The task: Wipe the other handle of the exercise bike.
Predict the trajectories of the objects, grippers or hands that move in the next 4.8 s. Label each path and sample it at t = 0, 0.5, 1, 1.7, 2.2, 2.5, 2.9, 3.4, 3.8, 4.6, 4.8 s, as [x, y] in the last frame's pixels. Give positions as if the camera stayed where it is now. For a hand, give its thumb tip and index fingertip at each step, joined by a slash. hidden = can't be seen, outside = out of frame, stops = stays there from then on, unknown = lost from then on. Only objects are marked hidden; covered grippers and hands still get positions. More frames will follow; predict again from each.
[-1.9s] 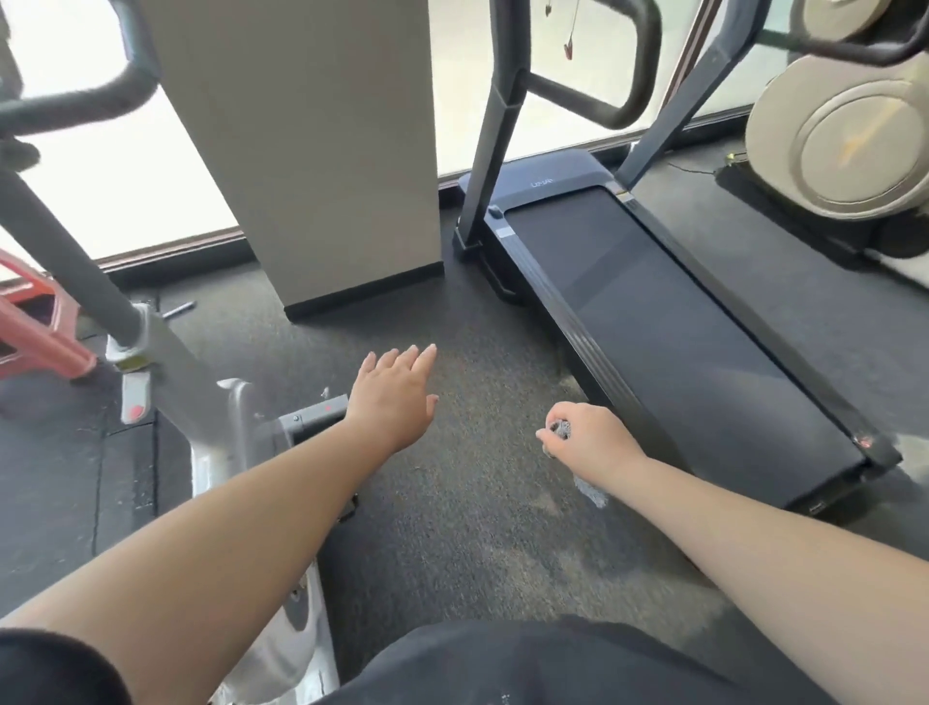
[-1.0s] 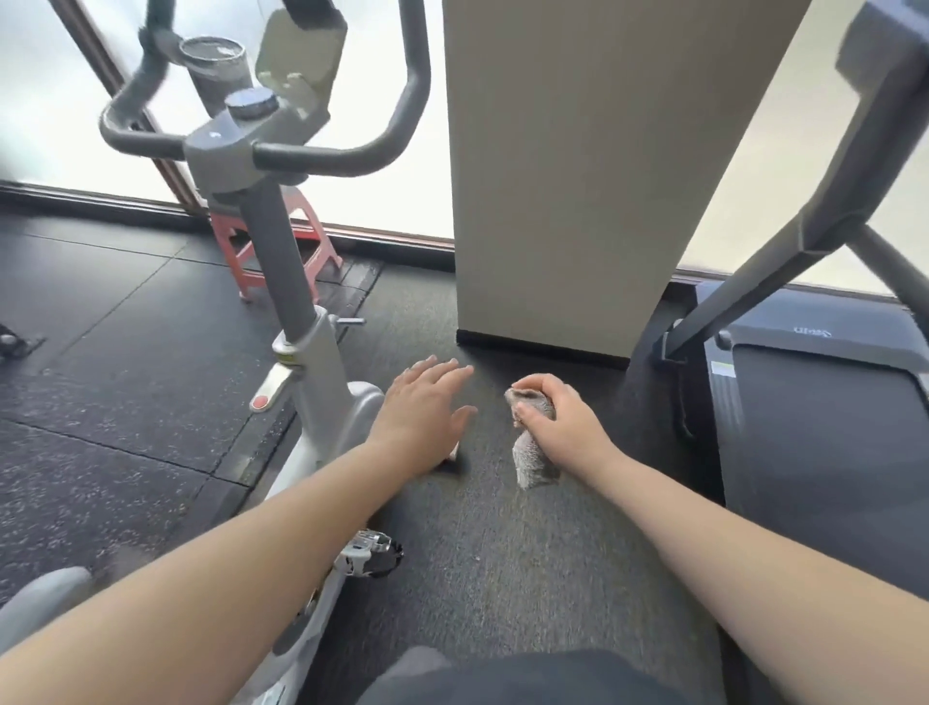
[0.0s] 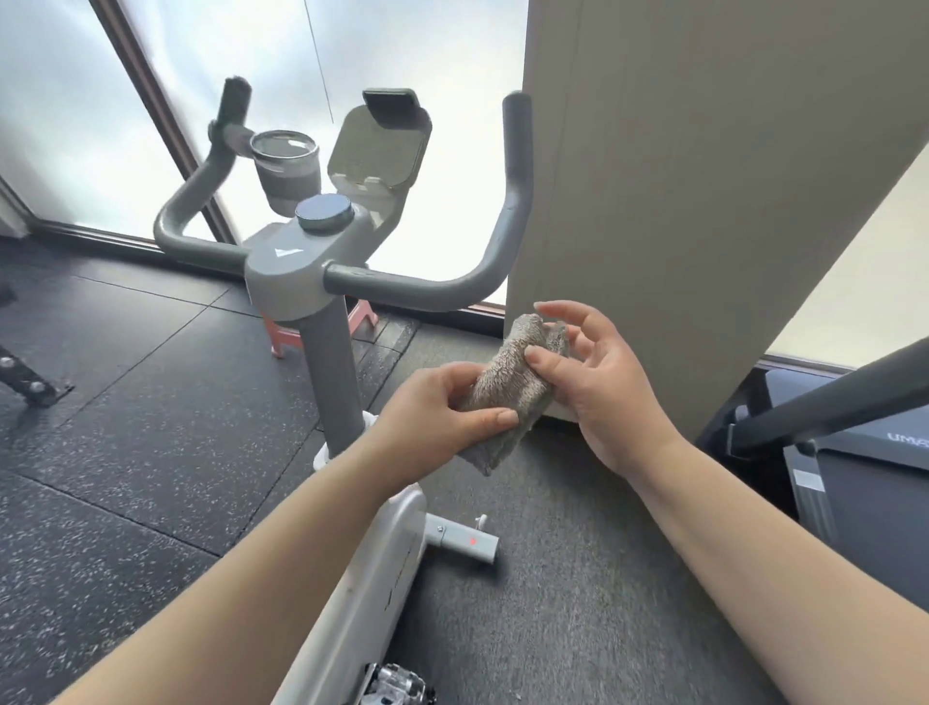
small grey rag: [512, 390] [527, 229] [463, 177] [487, 114] [490, 122] [493, 121] [510, 123] [506, 99] [508, 176] [507, 190] [507, 201]
left hand: [516, 422]/[517, 390] [545, 222]/[527, 212] [479, 183]/[459, 163] [511, 125]/[502, 101] [513, 129]/[501, 100] [518, 120]/[508, 104] [522, 132]/[517, 98] [522, 105]/[517, 71] [521, 195]/[527, 158] [517, 207]/[525, 173] [516, 221]/[527, 186]
right hand: [526, 355]/[533, 314] [549, 199]/[526, 222] [543, 173]/[541, 152] [528, 144]/[533, 122] [532, 147]/[531, 126] [532, 145]/[531, 124] [534, 142]/[531, 109] [542, 153]/[529, 109] [539, 171]/[531, 118] [532, 183]/[532, 137] [530, 186]/[532, 141]

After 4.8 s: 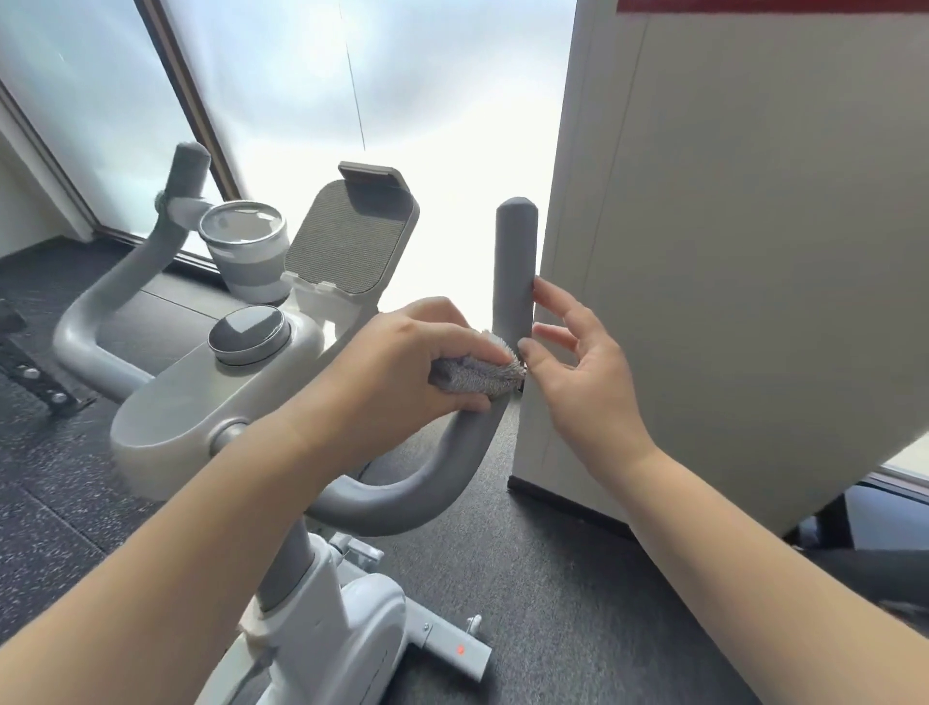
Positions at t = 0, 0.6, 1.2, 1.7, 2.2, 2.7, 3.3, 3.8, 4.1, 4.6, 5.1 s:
small grey rag: [478, 374] [425, 461] [344, 500] [293, 498] [213, 449] [211, 453] [350, 481] [417, 308] [458, 249] [462, 302] [441, 378]
left hand: [488, 405]/[511, 355] [432, 506]/[472, 456] [345, 555]/[398, 512] [291, 539]/[331, 514] [212, 478]/[243, 461] [218, 478]/[244, 457] [357, 511]/[392, 475] [420, 302]/[429, 278] [462, 237]/[469, 215] [474, 300]/[474, 279] [454, 373]/[454, 357]
right hand: [523, 339]/[532, 274] [494, 377]/[515, 329] [468, 414]/[490, 370] [449, 426]/[488, 373] [448, 427]/[487, 373] [448, 428]/[486, 375] [455, 424]/[483, 376] [514, 349]/[530, 305] [519, 311]/[536, 265] [519, 305]/[527, 268] [518, 311]/[528, 263]

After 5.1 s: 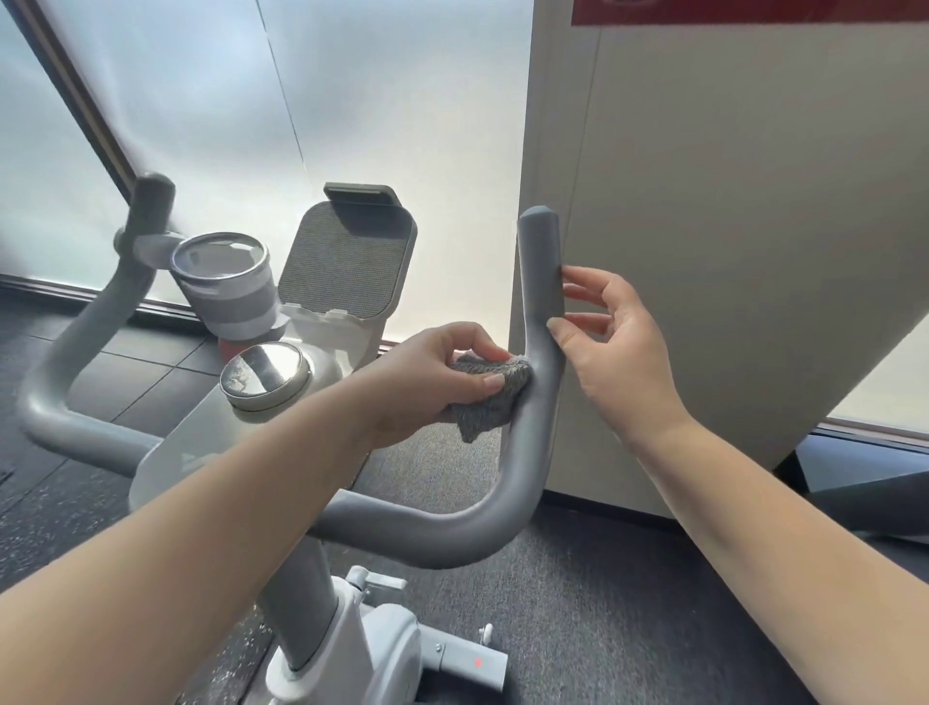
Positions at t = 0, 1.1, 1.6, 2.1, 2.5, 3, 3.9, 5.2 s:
small grey rag: [489, 392] [431, 486] [347, 469] [304, 460] [333, 472] [407, 472] [344, 635] [322, 596]
left hand: [500, 386]/[501, 370] [447, 499]/[468, 491] [361, 480]/[382, 481] [318, 472]/[333, 481] [349, 476]/[375, 482] [389, 462]/[409, 429] [268, 508]/[284, 475] [259, 509]/[276, 480]
right hand: [554, 317]/[560, 270] [524, 405]/[548, 380] [525, 418]/[548, 387] [523, 418]/[547, 386] [526, 420]/[544, 389] [396, 523]/[432, 431] [319, 663]/[348, 575] [316, 577]/[314, 548]

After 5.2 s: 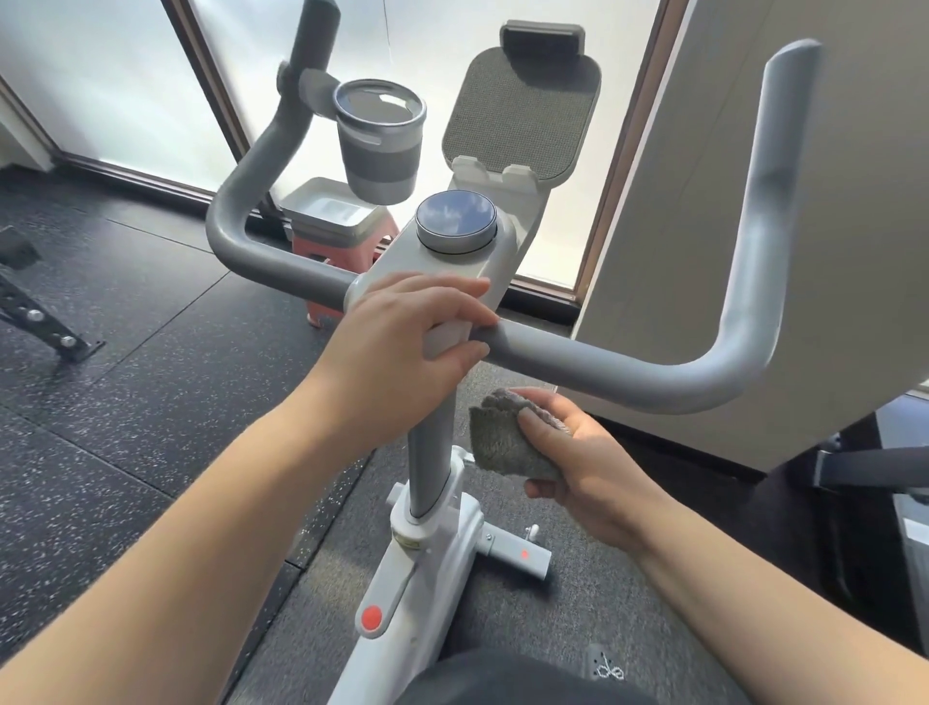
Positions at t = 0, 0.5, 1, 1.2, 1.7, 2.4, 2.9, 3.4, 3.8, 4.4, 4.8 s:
small grey rag: [514, 435] [501, 406] [544, 412] [588, 424] [696, 442] [778, 365] [784, 302] [799, 196] [803, 95] [795, 184] [795, 257]
left hand: [480, 340]/[497, 314] [479, 339]/[494, 314] [490, 323]/[506, 304] [536, 333]/[553, 315] [650, 346]/[668, 334] [771, 391]/[749, 328] [812, 342]/[782, 258] [805, 306]/[788, 217] stops
right hand: [513, 416]/[499, 395] [512, 374]/[497, 367] [561, 401]/[539, 379] [602, 412]/[580, 384] [708, 423]/[695, 380] [779, 345]/[747, 307] [788, 279]/[740, 248] [798, 180]/[781, 138] [805, 82]/[803, 29] [794, 185]/[782, 131] [785, 250]/[779, 198]

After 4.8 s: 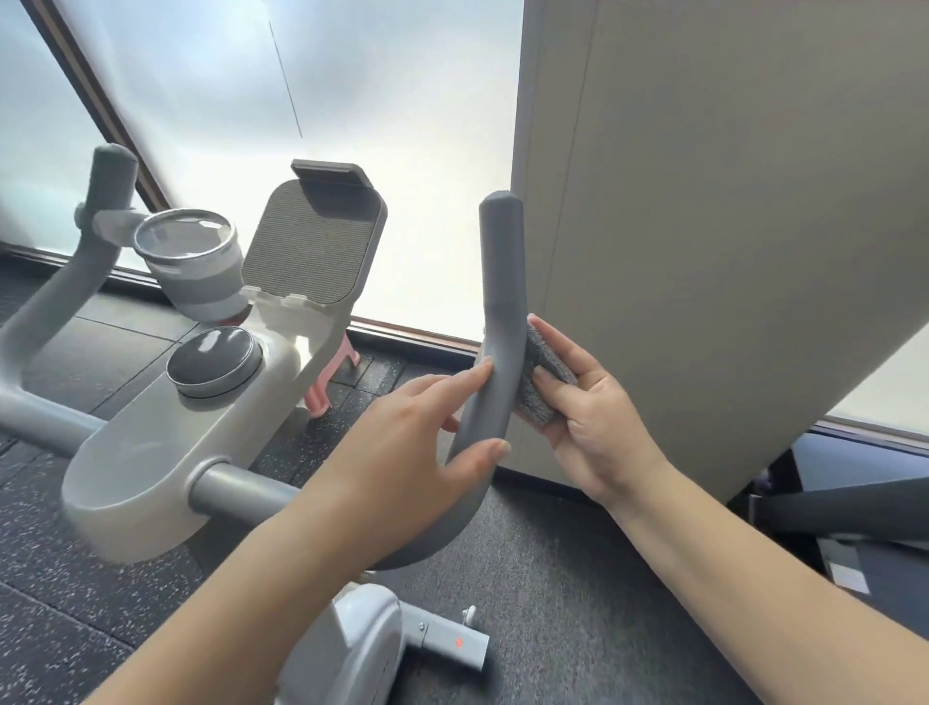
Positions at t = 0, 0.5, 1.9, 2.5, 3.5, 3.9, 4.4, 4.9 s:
small grey rag: [540, 375] [520, 465] [278, 577] [321, 594] [513, 663] outside outside outside
left hand: [508, 442]/[496, 351] [464, 500]/[477, 416] [223, 516]/[282, 488] [235, 506]/[289, 485] [407, 694]/[431, 648] outside outside outside
right hand: [529, 370]/[520, 320] [505, 462]/[508, 405] [265, 571]/[269, 516] [325, 584]/[320, 545] [504, 639]/[514, 607] outside outside outside

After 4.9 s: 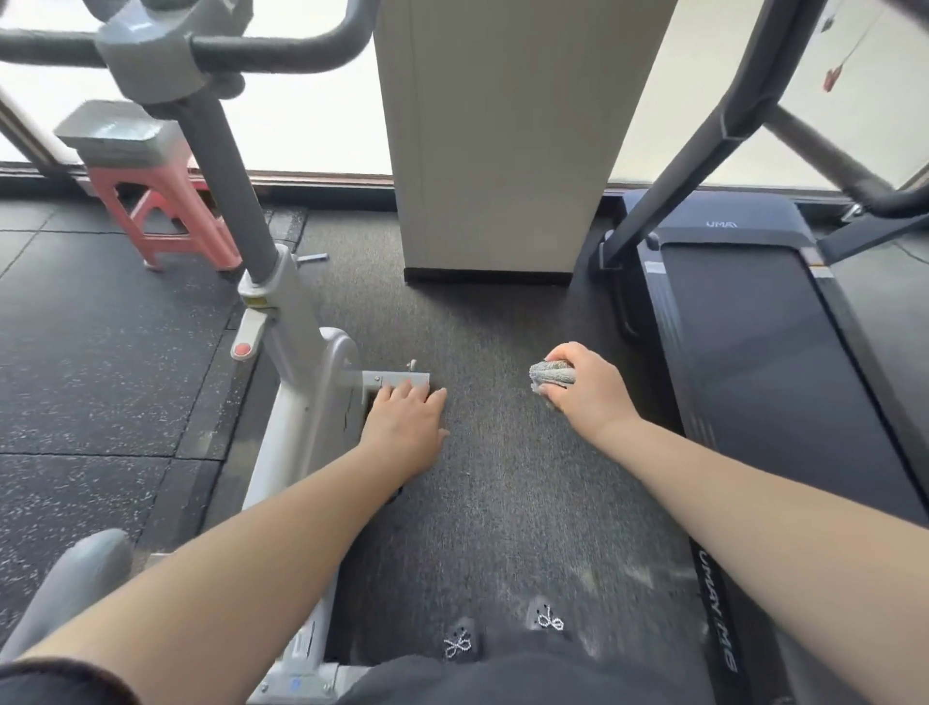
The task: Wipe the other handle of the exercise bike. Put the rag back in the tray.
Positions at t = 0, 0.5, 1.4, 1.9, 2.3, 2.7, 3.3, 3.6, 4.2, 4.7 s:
small grey rag: [552, 376] [617, 478] outside outside outside outside outside outside outside outside
left hand: [448, 425]/[443, 382] [485, 552]/[476, 491] outside outside unknown
right hand: [542, 390]/[547, 372] [609, 495]/[612, 471] outside outside outside outside outside outside outside outside

